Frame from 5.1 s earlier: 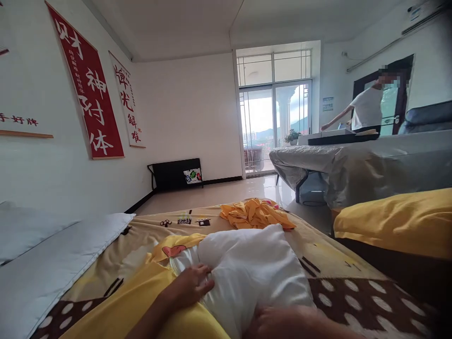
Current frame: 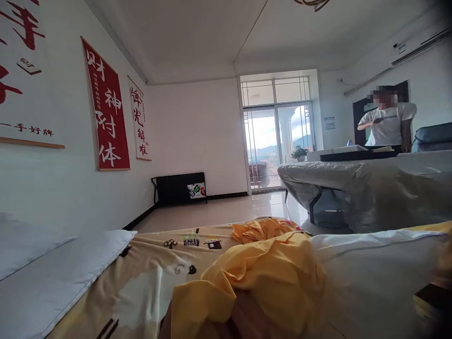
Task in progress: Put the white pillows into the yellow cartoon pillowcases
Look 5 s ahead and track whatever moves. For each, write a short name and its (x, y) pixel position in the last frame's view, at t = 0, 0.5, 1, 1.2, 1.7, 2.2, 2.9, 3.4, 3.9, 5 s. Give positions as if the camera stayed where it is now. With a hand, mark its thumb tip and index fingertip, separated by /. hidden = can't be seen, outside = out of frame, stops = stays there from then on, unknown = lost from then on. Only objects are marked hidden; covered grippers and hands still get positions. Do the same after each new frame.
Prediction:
yellow cartoon pillowcase: hidden hidden (259, 271) (260, 266) (231, 310) (219, 331) (216, 309) (210, 324) (196, 323) (201, 325)
white pillow: hidden hidden (368, 283) (369, 285) (379, 305) (308, 313) (291, 292) (310, 325) (329, 338) (311, 334)

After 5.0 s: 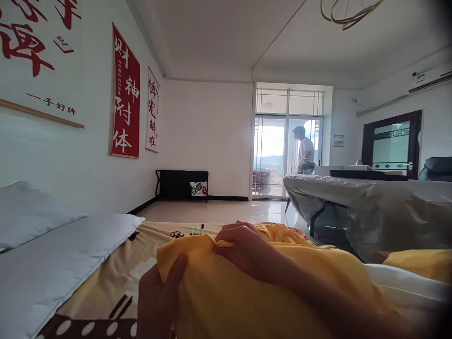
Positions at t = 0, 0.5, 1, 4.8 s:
yellow cartoon pillowcase: (254, 297) (253, 292) (267, 299) (296, 293)
white pillow: (408, 294) (405, 292) (397, 288) (449, 328)
right hand: (216, 249)/(227, 258) (209, 250)/(222, 255) (205, 261)/(231, 264) (199, 263)/(194, 248)

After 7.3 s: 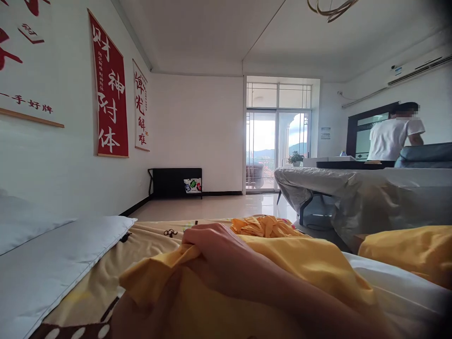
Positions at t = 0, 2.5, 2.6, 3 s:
yellow cartoon pillowcase: (265, 292) (248, 286) (249, 290) (254, 298)
white pillow: (403, 294) (385, 283) (389, 284) (394, 287)
right hand: (194, 260)/(199, 267) (179, 241)/(203, 248) (184, 241)/(209, 249) (180, 272)/(184, 266)

